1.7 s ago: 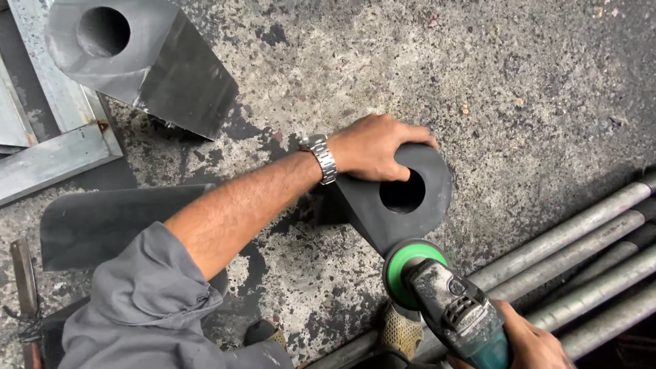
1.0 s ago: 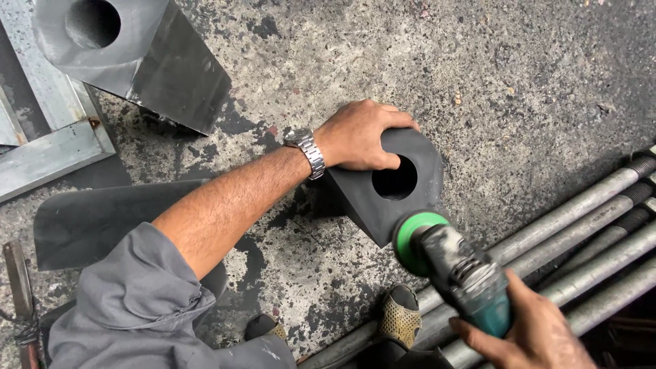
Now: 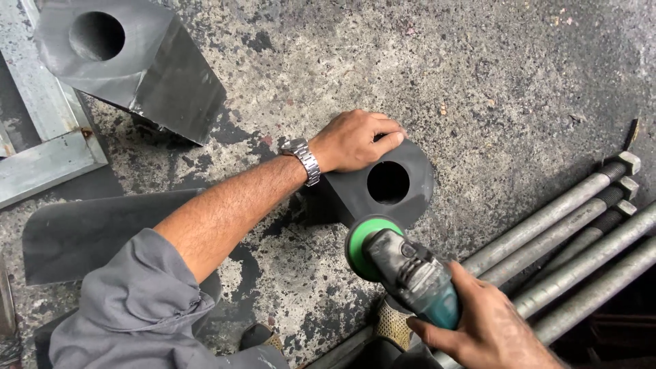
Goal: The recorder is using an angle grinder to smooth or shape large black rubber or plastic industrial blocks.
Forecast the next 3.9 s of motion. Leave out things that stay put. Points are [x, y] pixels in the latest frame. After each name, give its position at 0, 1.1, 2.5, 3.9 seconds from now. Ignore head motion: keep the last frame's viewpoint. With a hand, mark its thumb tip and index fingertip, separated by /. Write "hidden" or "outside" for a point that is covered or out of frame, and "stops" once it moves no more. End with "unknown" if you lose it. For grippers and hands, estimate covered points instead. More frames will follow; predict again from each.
teal angle grinder with green disc: [410, 275] [454, 259] [451, 227] [472, 229]
right hand: [425, 320]/[437, 271] [449, 315]/[466, 264] [453, 275]/[471, 236] [467, 291]/[475, 249]

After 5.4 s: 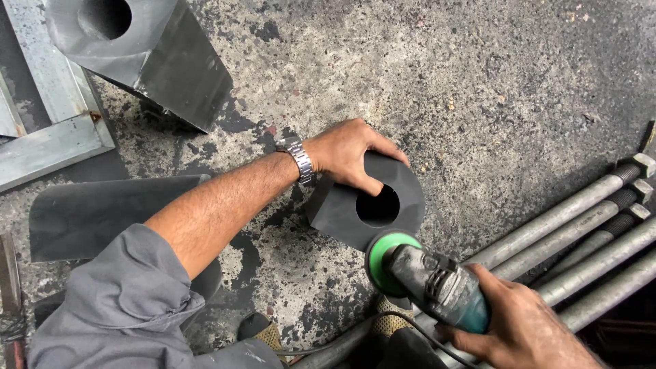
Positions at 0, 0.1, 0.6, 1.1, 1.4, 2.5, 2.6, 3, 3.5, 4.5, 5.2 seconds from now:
teal angle grinder with green disc: [437, 285] [456, 257] [455, 251] [438, 278] [459, 264] [460, 264] [478, 237] [477, 260] [429, 282] [441, 236] [454, 241]
black D-shaped rubber block with hole: [371, 203] [371, 204] [366, 192] [368, 193] [371, 194] [359, 204] [358, 205] [362, 195] [351, 199] stops
left hand: [381, 196]/[403, 165] [380, 196]/[403, 166] [372, 181]/[388, 149] [372, 179]/[387, 149] [374, 179]/[389, 148] [366, 197]/[395, 168] [366, 197]/[395, 162] [353, 193]/[340, 132] [357, 193]/[380, 145] [368, 155]/[357, 158] [365, 158]/[361, 154]
right hand: [456, 331]/[459, 274] [458, 314]/[469, 265] [454, 309]/[472, 260] [453, 322]/[470, 272] [458, 317]/[477, 271] [462, 320]/[469, 265] [470, 292]/[490, 251] [471, 304]/[493, 257] [445, 325]/[456, 267] [451, 289]/[477, 250] [456, 301]/[476, 246]

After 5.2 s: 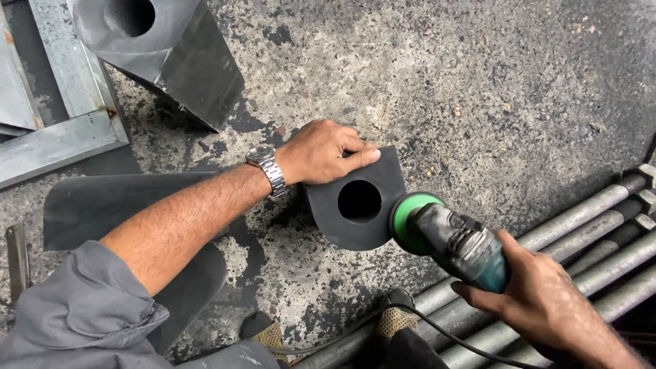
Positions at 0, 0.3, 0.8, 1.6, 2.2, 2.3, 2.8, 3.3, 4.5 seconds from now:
teal angle grinder with green disc: [460, 244] [439, 284] [488, 249] [451, 256] [465, 240] [442, 267] [431, 267] [424, 251] [504, 260]
black D-shaped rubber block with hole: [357, 200] [358, 200] [355, 203] [348, 202] [347, 199] [348, 199] [349, 200] [347, 199] [392, 141]
left hand: [374, 159]/[370, 156] [373, 160]/[367, 156] [343, 209]/[320, 149] [340, 189]/[365, 141] [342, 190]/[365, 142] [342, 190]/[366, 142] [341, 191]/[367, 143] [344, 189]/[366, 143] [423, 162]/[414, 128]
right hand: [461, 305]/[482, 250] [456, 332]/[460, 276] [484, 298]/[501, 253] [453, 309]/[474, 256] [463, 296]/[483, 256] [455, 309]/[467, 252] [446, 314]/[457, 264] [433, 310]/[448, 253] [489, 283]/[496, 278]

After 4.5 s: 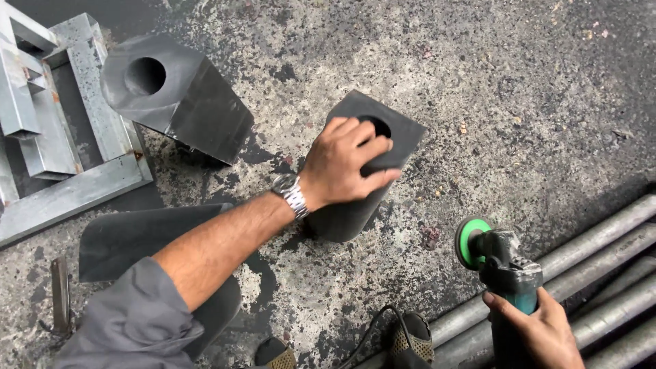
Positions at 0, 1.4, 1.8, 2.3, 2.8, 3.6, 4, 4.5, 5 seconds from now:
teal angle grinder with green disc: [507, 275] [526, 308] [526, 301] [494, 292] [502, 304] [437, 277] [425, 266] [433, 255] [449, 247]
black D-shaped rubber block with hole: [367, 162] [399, 169] [381, 115] [378, 108] [353, 174] [361, 195] stops
left hand: [396, 178]/[385, 149] [395, 138]/[411, 124] [365, 95]/[370, 60] [383, 156]/[375, 121] [371, 216]/[355, 191] [367, 150]/[352, 143] stops
right hand: [493, 299]/[503, 294] [506, 339]/[524, 316] [509, 332]/[530, 311] [479, 325]/[497, 307] [483, 339]/[503, 299] [442, 321]/[467, 275] [430, 313]/[452, 272] [439, 306]/[461, 257] [444, 293]/[470, 261]

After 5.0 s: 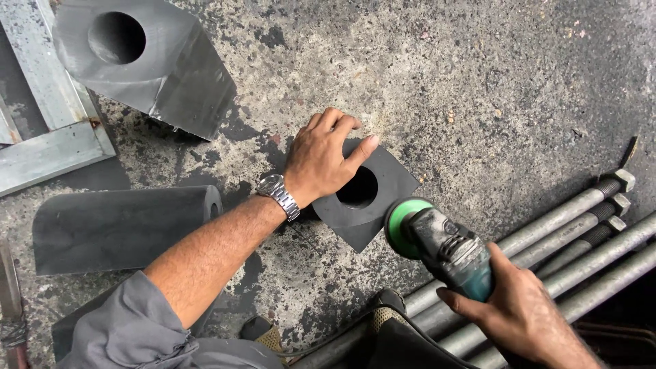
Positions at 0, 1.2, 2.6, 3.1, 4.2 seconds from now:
teal angle grinder with green disc: [449, 249] [474, 222] [412, 246] [411, 249] [494, 223]
left hand: [374, 142]/[355, 127] [373, 140]/[354, 127] [350, 119]/[349, 129] [351, 119]/[350, 128] [344, 117]/[343, 125]
right hand: [443, 299]/[468, 264] [467, 277]/[484, 241] [407, 296]/[436, 250] [405, 294]/[439, 256] [475, 273]/[503, 253]

